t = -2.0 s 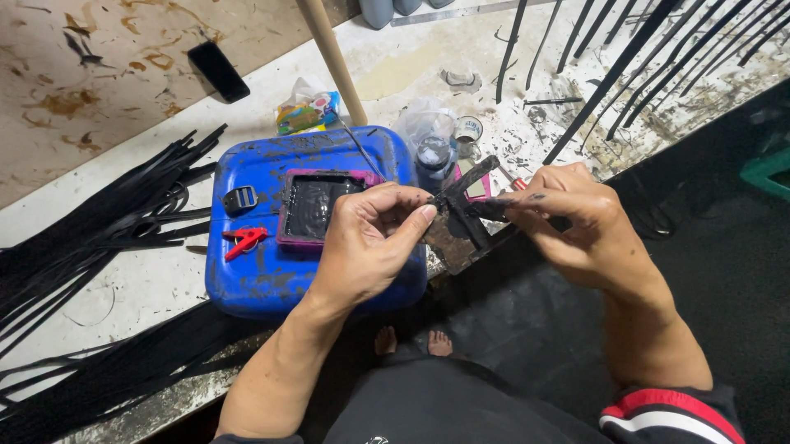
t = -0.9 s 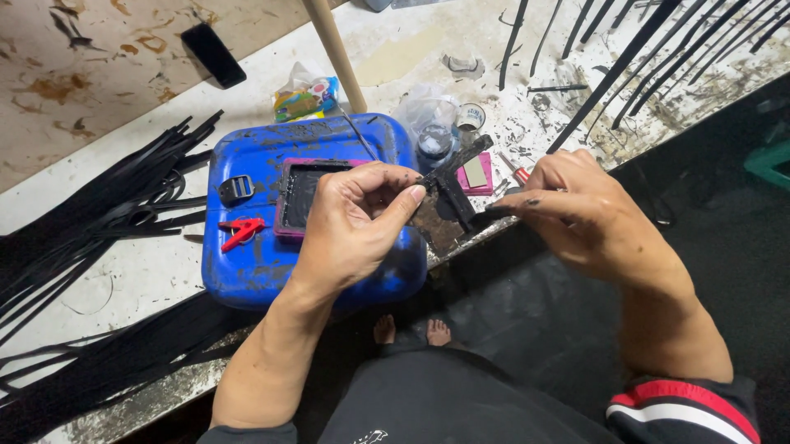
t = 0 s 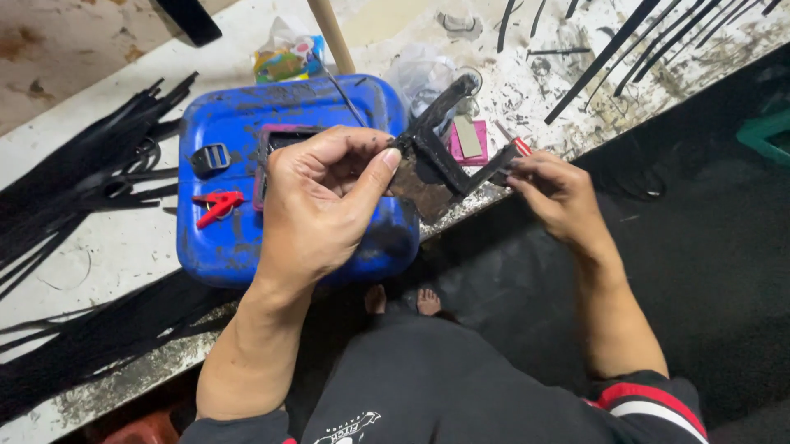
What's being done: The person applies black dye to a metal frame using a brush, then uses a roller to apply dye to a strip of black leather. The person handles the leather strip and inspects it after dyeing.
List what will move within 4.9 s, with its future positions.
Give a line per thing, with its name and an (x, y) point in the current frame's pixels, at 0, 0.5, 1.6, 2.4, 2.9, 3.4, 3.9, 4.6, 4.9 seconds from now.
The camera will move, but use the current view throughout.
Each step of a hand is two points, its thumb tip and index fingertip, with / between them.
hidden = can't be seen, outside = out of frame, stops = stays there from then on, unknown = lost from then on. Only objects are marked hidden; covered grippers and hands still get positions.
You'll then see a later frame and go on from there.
metal frame lid with two prongs: (438, 166) (453, 167) (438, 181) (450, 175) (448, 174) (400, 146) (240, 181) (183, 186) (218, 178)
left hand: (393, 154)/(395, 150) (416, 175)/(415, 170) (400, 188)/(398, 185) (416, 181)/(414, 179) (410, 181)/(408, 178) (351, 158)/(348, 155) (225, 245)/(237, 219) (140, 234)/(88, 171) (205, 209)/(217, 217)
right hand: (510, 182)/(510, 171) (469, 194)/(474, 174) (468, 196)/(458, 183) (473, 193)/(481, 197) (490, 186)/(492, 181) (539, 132)/(537, 132) (514, 149)/(537, 75) (236, 246)/(168, 95) (237, 239)/(167, 88)

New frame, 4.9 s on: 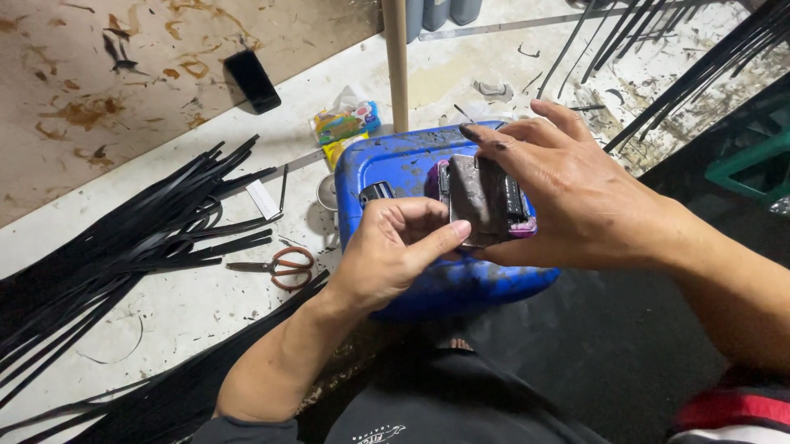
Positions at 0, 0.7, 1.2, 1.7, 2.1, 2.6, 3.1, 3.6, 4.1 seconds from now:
left hand: (468, 228)/(470, 236) (462, 209)/(471, 197) (469, 169)/(474, 171) (479, 193)/(460, 127) (461, 239)/(458, 145) (457, 232)/(455, 144) (458, 235)/(454, 148) (455, 232)/(448, 144) (455, 231)/(448, 144)
right hand: (479, 258)/(466, 127) (478, 249)/(469, 124) (480, 263)/(475, 134) (503, 236)/(494, 113) (488, 240)/(481, 131) (486, 240)/(483, 127) (487, 241)/(481, 128) (540, 240)/(540, 118) (544, 232)/(547, 123)

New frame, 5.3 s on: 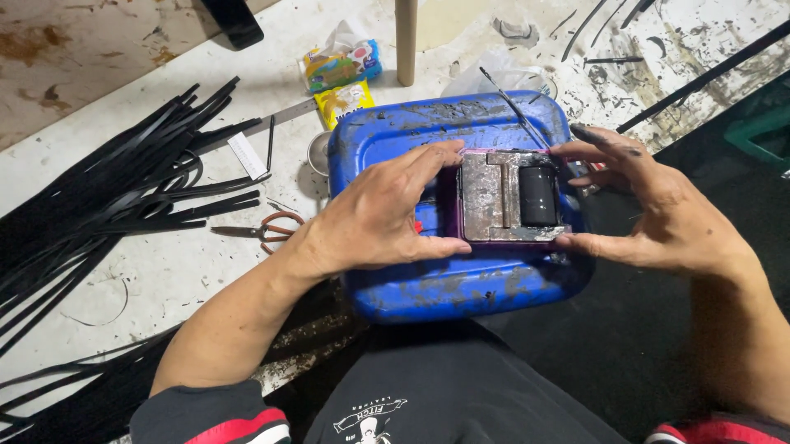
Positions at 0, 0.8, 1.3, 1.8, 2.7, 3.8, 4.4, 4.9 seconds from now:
left hand: (467, 256)/(463, 157) (466, 255)/(458, 170) (465, 254)/(461, 153) (466, 254)/(459, 139) (475, 246)/(466, 125) (473, 244)/(466, 119) (468, 255)/(461, 127) (467, 254)/(460, 152)

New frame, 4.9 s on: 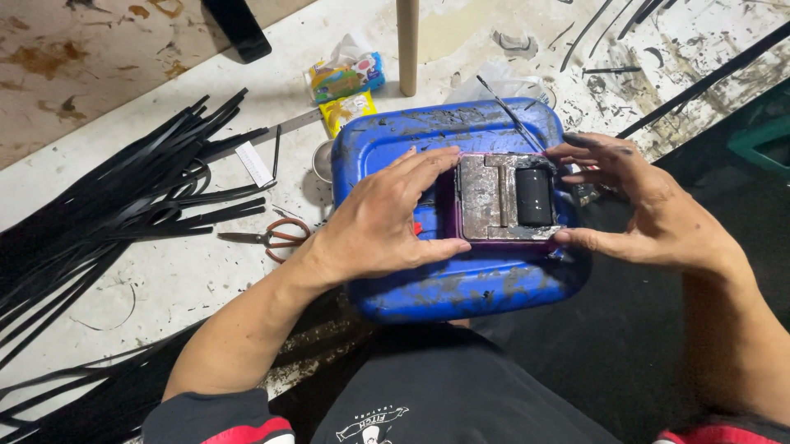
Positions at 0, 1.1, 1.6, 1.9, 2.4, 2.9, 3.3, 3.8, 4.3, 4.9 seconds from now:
left hand: (465, 254)/(457, 155) (451, 172)/(447, 158) (448, 167)/(449, 164) (446, 177)/(446, 172) (451, 174)/(446, 171) (442, 170)/(449, 174) (451, 166)/(457, 171) (449, 171)/(454, 177) (448, 174)/(460, 172) (452, 200)/(450, 182)
right hand: (567, 242)/(569, 136) (563, 226)/(590, 151) (517, 257)/(536, 226) (465, 249)/(486, 165) (463, 254)/(479, 169) stops

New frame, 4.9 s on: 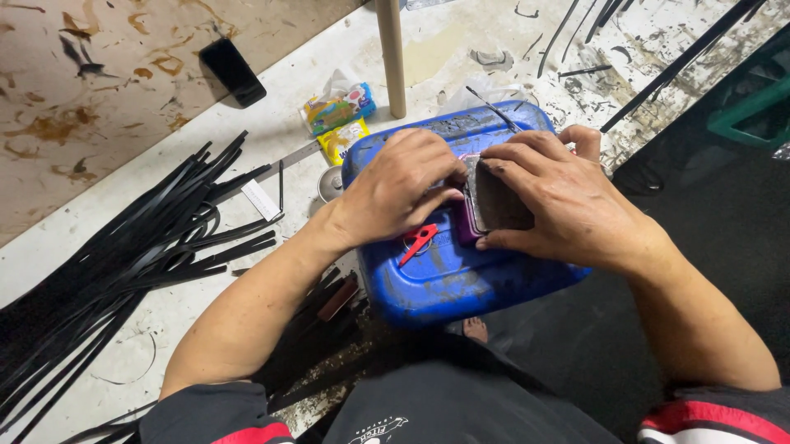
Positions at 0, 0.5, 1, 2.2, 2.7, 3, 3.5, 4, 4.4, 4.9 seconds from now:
left hand: (466, 194)/(461, 179) (463, 193)/(455, 187) (470, 200)/(464, 188) (461, 193)/(458, 186) (469, 201)/(454, 197) (454, 205)/(447, 206) (458, 193)/(456, 187) (465, 187)/(449, 187) (460, 199)/(453, 198) (457, 255)/(466, 246)
right hand: (480, 248)/(485, 169) (480, 249)/(486, 167) (482, 249)/(486, 169) (480, 248)/(486, 167) (481, 242)/(488, 170) (480, 252)/(485, 165) (481, 244)/(489, 158) (477, 242)/(485, 162) (477, 245)/(487, 163) (467, 235)/(484, 206)

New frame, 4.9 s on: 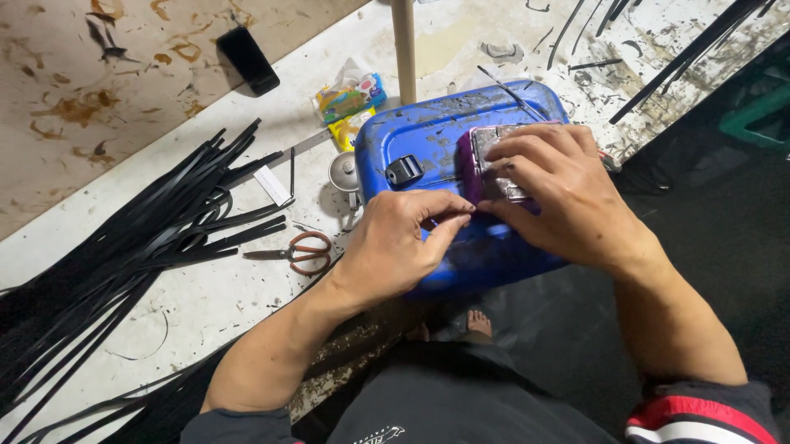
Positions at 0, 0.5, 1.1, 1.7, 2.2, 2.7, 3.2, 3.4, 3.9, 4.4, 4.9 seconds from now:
black leather strip: hidden hidden hidden hidden hidden hidden hidden hidden (273, 310) (323, 311) (475, 286)
small reddish-brown piece: (345, 282) (345, 282) (345, 282) (345, 282) (345, 282) (328, 281) (307, 283) (307, 283) (307, 283) hidden hidden
left hand: (467, 220)/(475, 211) (474, 270)/(476, 264) (487, 334)/(502, 344) (301, 389)/(319, 406) (206, 385)/(215, 375) (235, 350)/(242, 355) (250, 324)/(258, 331) (253, 323)/(259, 329) (274, 327)/(274, 316) (275, 338)/(269, 326) (423, 313)/(434, 289)
right hand: (476, 203)/(493, 174) (474, 224)/(509, 239) (486, 340)/(474, 320) (379, 380)/(400, 381) (273, 349)/(282, 343) (346, 290)/(338, 277) (344, 292)/(335, 283) (341, 293)/(337, 289) (302, 316)/(296, 310) (375, 300)/(388, 294) (515, 277)/(526, 277)

